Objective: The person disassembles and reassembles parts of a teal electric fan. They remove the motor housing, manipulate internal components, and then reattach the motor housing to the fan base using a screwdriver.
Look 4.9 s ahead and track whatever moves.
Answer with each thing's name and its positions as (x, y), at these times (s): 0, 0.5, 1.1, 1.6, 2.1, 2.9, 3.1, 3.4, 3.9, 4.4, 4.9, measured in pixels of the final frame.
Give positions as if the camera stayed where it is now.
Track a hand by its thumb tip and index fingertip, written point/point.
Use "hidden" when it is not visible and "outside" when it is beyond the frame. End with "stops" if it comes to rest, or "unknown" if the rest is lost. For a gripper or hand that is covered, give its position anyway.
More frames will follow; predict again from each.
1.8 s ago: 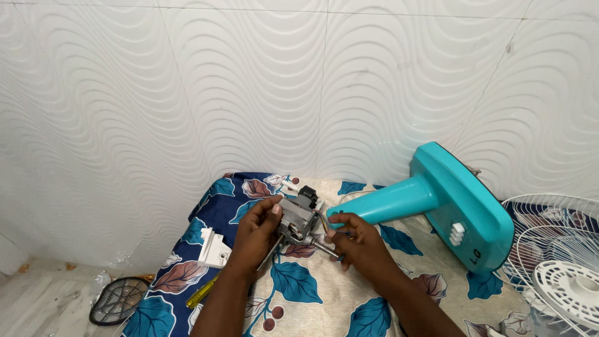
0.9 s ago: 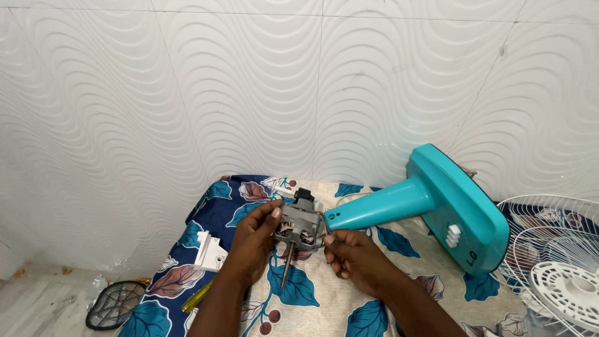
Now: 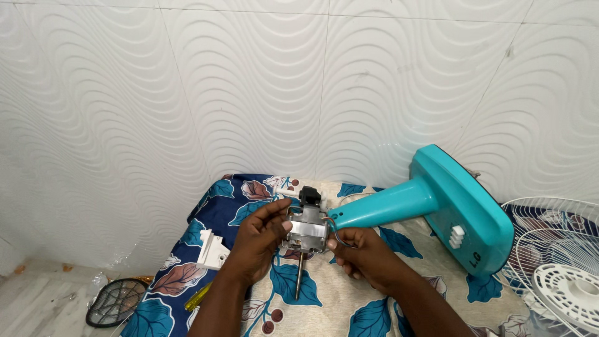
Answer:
grey metal fan motor: (307, 229) (306, 232) (310, 228) (310, 235) (308, 231) (320, 216) (320, 213) (322, 214) (321, 213) (310, 226) (305, 229)
left hand: (288, 223)/(289, 203) (286, 225)/(275, 189) (284, 217)/(275, 191) (288, 214)/(295, 214) (288, 202)/(297, 227) (282, 206)/(296, 217) (289, 214)/(299, 217) (289, 217)/(298, 214) (289, 217)/(293, 210) (297, 212)/(308, 210) (299, 218)/(293, 210)
right hand: (328, 243)/(331, 252) (325, 245)/(326, 238) (336, 232)/(346, 242) (340, 233)/(343, 248) (331, 234)/(329, 221) (339, 222)/(335, 212) (342, 218)/(336, 214) (342, 219)/(339, 215) (339, 220)/(336, 214) (319, 248)/(331, 209) (315, 254)/(332, 213)

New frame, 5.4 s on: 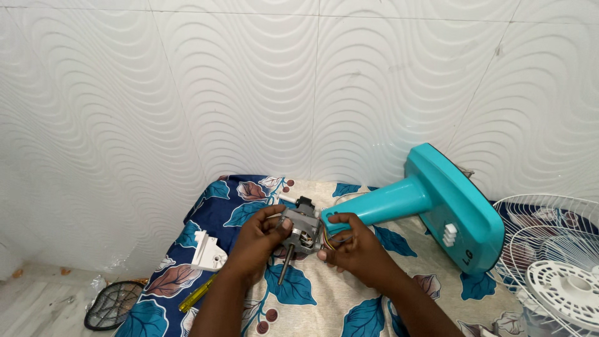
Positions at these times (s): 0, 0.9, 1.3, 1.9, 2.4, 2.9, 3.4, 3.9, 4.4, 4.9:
grey metal fan motor: (299, 229) (293, 224) (293, 219) (294, 224) (286, 217) (278, 215) (265, 216) stops
white plastic hinge bracket: (208, 252) (208, 252) (208, 252) (208, 252) (208, 252) (208, 252) (216, 239) (224, 228) (265, 214) (310, 218)
left hand: (291, 221)/(285, 208) (275, 219)/(287, 202) (278, 211)/(296, 213) (280, 216)/(290, 214) (274, 208)/(283, 210) (273, 204)/(261, 207) (233, 201)/(228, 207) (216, 213)/(211, 209) (267, 195)/(255, 185) (315, 207)/(301, 198)
right hand: (318, 252)/(329, 221) (324, 232)/(322, 227) (319, 239)/(324, 218) (360, 214)/(358, 235) (371, 208)/(374, 211) (372, 207)/(376, 208) (372, 209)/(376, 210) (373, 207)/(374, 207) (373, 206)/(375, 206) (378, 205)/(379, 202)

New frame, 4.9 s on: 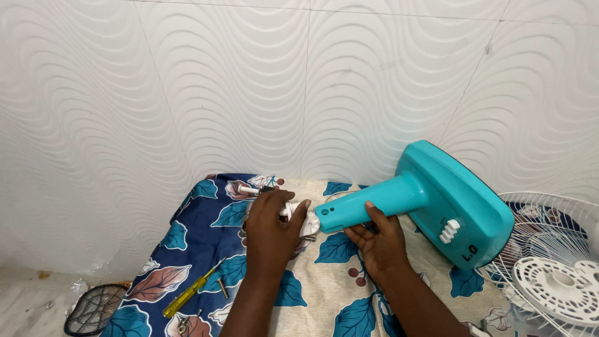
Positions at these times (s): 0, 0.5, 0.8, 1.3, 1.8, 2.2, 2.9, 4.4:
white plastic hinge bracket: (301, 218) (300, 219) (302, 223) (306, 221) (306, 220) (308, 220) (315, 228) (304, 222)
left hand: (307, 206)/(292, 198) (302, 202)/(286, 201) (296, 202)/(291, 204) (288, 203)/(290, 200) (295, 198)/(296, 205) (286, 198)/(303, 201) (292, 203)/(310, 211) (335, 228)/(310, 197)
right hand: (370, 205)/(370, 202) (376, 199)/(365, 197) (384, 196)/(368, 195) (387, 194)/(368, 194) (382, 197)/(363, 197) (369, 201)/(359, 197) (366, 201)/(354, 198) (362, 204)/(352, 202)

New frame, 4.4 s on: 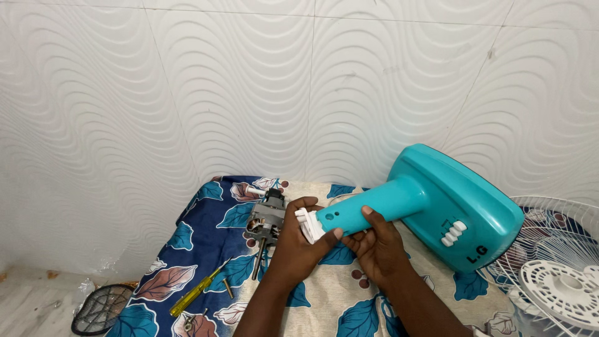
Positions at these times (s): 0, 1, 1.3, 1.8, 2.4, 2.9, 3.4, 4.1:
teal fan base with neck: (431, 199) (429, 198) (431, 200) (435, 201) (444, 199) stops
white plastic hinge bracket: (310, 225) (310, 226) (310, 227) (314, 230) (317, 232) (318, 231) (315, 234) (316, 235)
left hand: (340, 231)/(316, 200) (345, 235)/(317, 211) (346, 235)/(313, 205) (349, 239)/(317, 208) (348, 251)/(323, 214) (348, 252)/(325, 209) (336, 252)/(319, 212) (334, 255)/(322, 214)
right hand: (366, 207)/(357, 206) (371, 206)/(358, 217) (375, 223)/(375, 241) (379, 249)/(378, 249) (397, 212)/(380, 220) (387, 212)/(384, 205) (379, 215)/(381, 204) (377, 215)/(379, 201)

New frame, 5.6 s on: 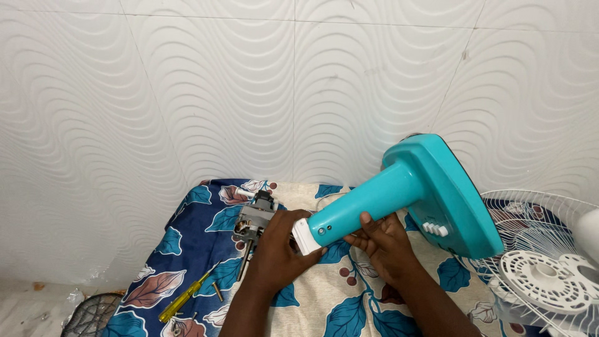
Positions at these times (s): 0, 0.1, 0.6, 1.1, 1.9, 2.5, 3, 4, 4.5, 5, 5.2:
left hand: (323, 254)/(310, 215) (324, 254)/(311, 215) (325, 252)/(312, 213) (319, 258)/(311, 217) (317, 263)/(307, 224) (320, 256)/(309, 218) (333, 260)/(311, 212) (335, 257)/(312, 214) (329, 254)/(316, 215) stops
right hand: (363, 213)/(364, 200) (362, 213)/(363, 201) (361, 213)/(362, 202) (362, 212)/(362, 201) (368, 209)/(368, 199) (371, 207)/(366, 198) (369, 208)/(367, 199) (365, 211)/(364, 201) (363, 211)/(362, 203) (356, 216)/(352, 212) (342, 228)/(344, 226)

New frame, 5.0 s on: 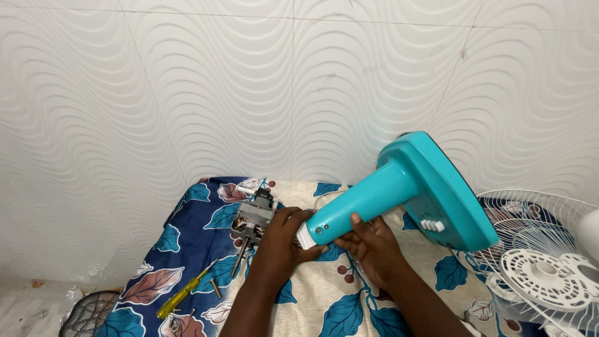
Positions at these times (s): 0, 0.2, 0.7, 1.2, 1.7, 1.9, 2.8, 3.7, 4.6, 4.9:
white plastic hinge bracket: (305, 237) (306, 236) (306, 241) (302, 230) (302, 229) (302, 230) (304, 232) (307, 231) (300, 222) (302, 219)
small metal bolt: (216, 288) (216, 288) (216, 288) (217, 286) (217, 284) (222, 284) (297, 230) (310, 230) hidden hidden
left hand: (327, 254)/(313, 212) (324, 255)/(313, 213) (329, 269)/(312, 210) (225, 256)/(219, 253) (214, 290)/(225, 275) (214, 287)/(228, 275) (284, 239)/(291, 223) (307, 239)/(308, 228) (323, 248)/(320, 236) (323, 244)/(316, 236)
right hand: (355, 214)/(351, 211) (341, 227)/(343, 224) (340, 226)/(340, 219) (338, 225)/(340, 215) (337, 226)/(340, 215) (338, 226)/(339, 216) stops

